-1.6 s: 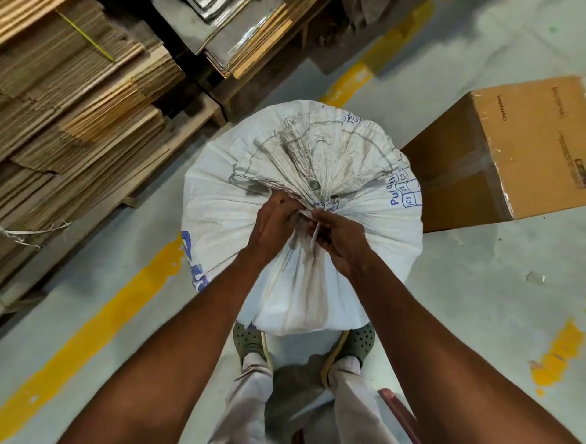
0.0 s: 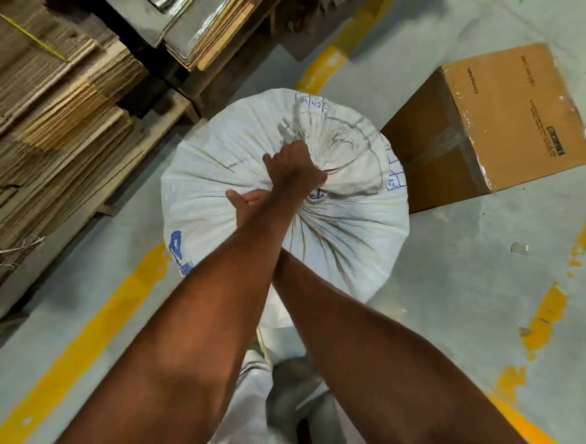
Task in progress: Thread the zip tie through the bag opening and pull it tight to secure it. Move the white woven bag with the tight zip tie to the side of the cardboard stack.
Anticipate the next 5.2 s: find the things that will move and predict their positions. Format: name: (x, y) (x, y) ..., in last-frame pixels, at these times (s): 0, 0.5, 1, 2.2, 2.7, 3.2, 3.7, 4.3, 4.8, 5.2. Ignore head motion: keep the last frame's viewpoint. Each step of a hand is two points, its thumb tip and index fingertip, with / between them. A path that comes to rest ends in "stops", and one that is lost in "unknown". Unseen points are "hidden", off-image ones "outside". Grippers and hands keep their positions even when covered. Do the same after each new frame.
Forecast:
white woven bag: (286, 203) (285, 205) (285, 212) (283, 215) (291, 223) (286, 225) (284, 226) (283, 228) (242, 236) hidden
white zip tie: (311, 199) (308, 203) (308, 203) (308, 203) (308, 203) (308, 203) (307, 219) (306, 235) (175, 153) hidden
left hand: (329, 174)/(300, 152) (307, 164)/(297, 169) (285, 153)/(276, 172) (288, 142)/(288, 165) (293, 181)/(256, 178) (292, 176)/(295, 202) (297, 177)/(296, 198) (278, 177)/(287, 192) (180, 62)/(200, 91) unknown

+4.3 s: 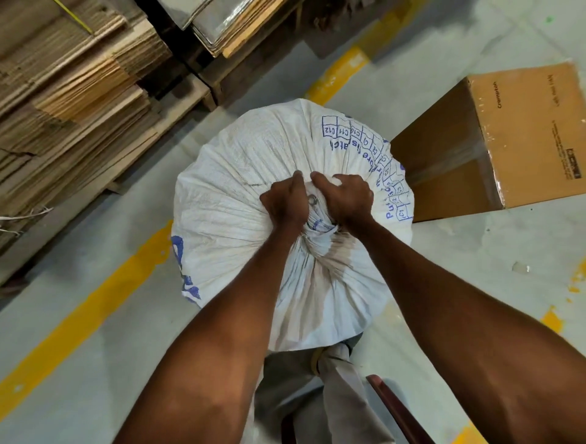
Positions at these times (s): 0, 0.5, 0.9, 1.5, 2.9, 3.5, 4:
white woven bag: (294, 222) (263, 224) hidden hidden hidden hidden outside
white zip tie: (320, 232) (221, 131) hidden hidden hidden hidden outside
left hand: (295, 171)/(301, 187) (219, 45)/(234, 76) unknown
right hand: (314, 168)/(325, 198) (234, 24)/(245, 57) unknown

